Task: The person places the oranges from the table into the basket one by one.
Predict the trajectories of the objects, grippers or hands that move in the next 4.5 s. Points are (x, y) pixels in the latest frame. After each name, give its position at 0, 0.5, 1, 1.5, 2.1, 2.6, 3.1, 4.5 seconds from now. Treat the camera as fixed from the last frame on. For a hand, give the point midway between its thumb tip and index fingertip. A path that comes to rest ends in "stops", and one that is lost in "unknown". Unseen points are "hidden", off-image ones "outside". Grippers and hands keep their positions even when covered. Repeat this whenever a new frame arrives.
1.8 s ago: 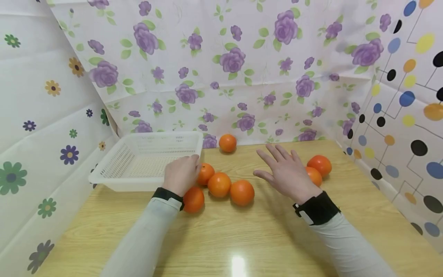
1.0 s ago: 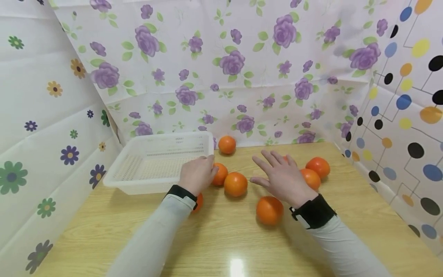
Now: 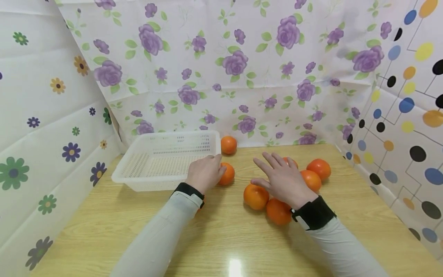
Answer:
white plastic basket: (169, 160) (169, 160) (170, 160) (176, 159) (182, 159) (190, 159) (197, 158) (206, 157)
orange: (224, 174) (224, 174) (226, 173) (230, 173) (238, 173) (244, 173) (252, 171) (258, 171)
orange: (228, 145) (228, 145) (228, 145) (228, 145) (235, 145) (246, 146) (256, 148) (261, 154)
left hand: (220, 166) (220, 166) (221, 166) (227, 163) (234, 164) (240, 165) (247, 165) (242, 157)

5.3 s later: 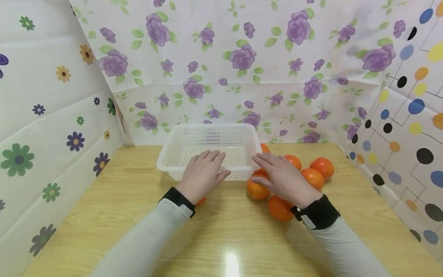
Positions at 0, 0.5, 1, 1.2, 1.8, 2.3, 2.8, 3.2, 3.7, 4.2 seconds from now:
left hand: (225, 162) (213, 173) (206, 186) (203, 190) (199, 192) stops

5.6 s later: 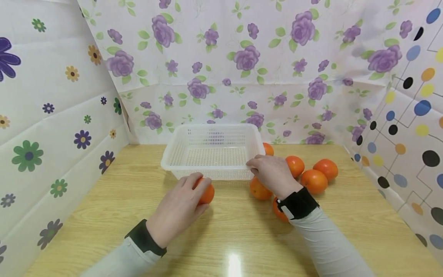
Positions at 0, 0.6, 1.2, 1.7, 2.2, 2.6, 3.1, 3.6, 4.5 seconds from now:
orange: (203, 192) (202, 181) (200, 173) (198, 165) (196, 158) (195, 152) (192, 146) (191, 146) (190, 152)
left hand: (207, 193) (206, 184) (204, 175) (201, 168) (199, 160) (198, 152) (195, 146) (194, 145) (192, 150)

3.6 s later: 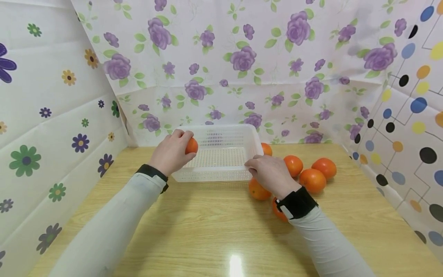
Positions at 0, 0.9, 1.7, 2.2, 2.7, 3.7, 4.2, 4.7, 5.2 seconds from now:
orange: (189, 147) (188, 153) (187, 157) (188, 160) (189, 160) stops
left hand: (192, 146) (191, 151) (191, 155) (191, 158) (193, 158) (193, 161) (195, 162) (196, 161) (198, 158)

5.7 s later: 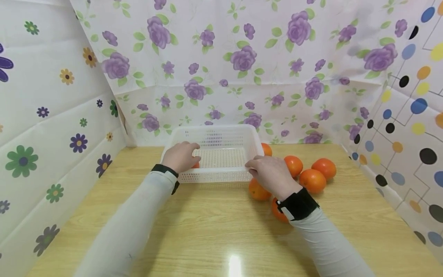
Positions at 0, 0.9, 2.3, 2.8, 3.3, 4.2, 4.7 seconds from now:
left hand: (197, 153) (198, 158) (190, 173) (189, 172) (191, 171) (190, 170) (187, 172)
right hand: (245, 169) (246, 170) (246, 170) (246, 170) (250, 168) (267, 188) (269, 200)

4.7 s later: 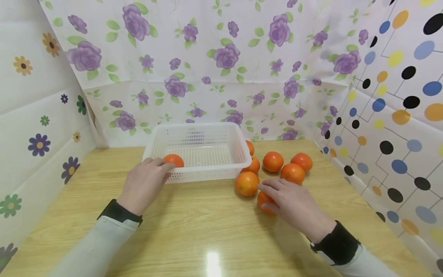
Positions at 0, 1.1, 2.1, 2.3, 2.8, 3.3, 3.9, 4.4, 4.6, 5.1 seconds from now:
orange: (269, 202) (269, 201) (268, 201) (268, 201) (269, 201) (269, 201) (268, 200) (265, 196) (263, 192) (254, 180)
right hand: (256, 196) (259, 202) (260, 203) (260, 204) (260, 203) (260, 203) (259, 203) (256, 199) (254, 195) (245, 186)

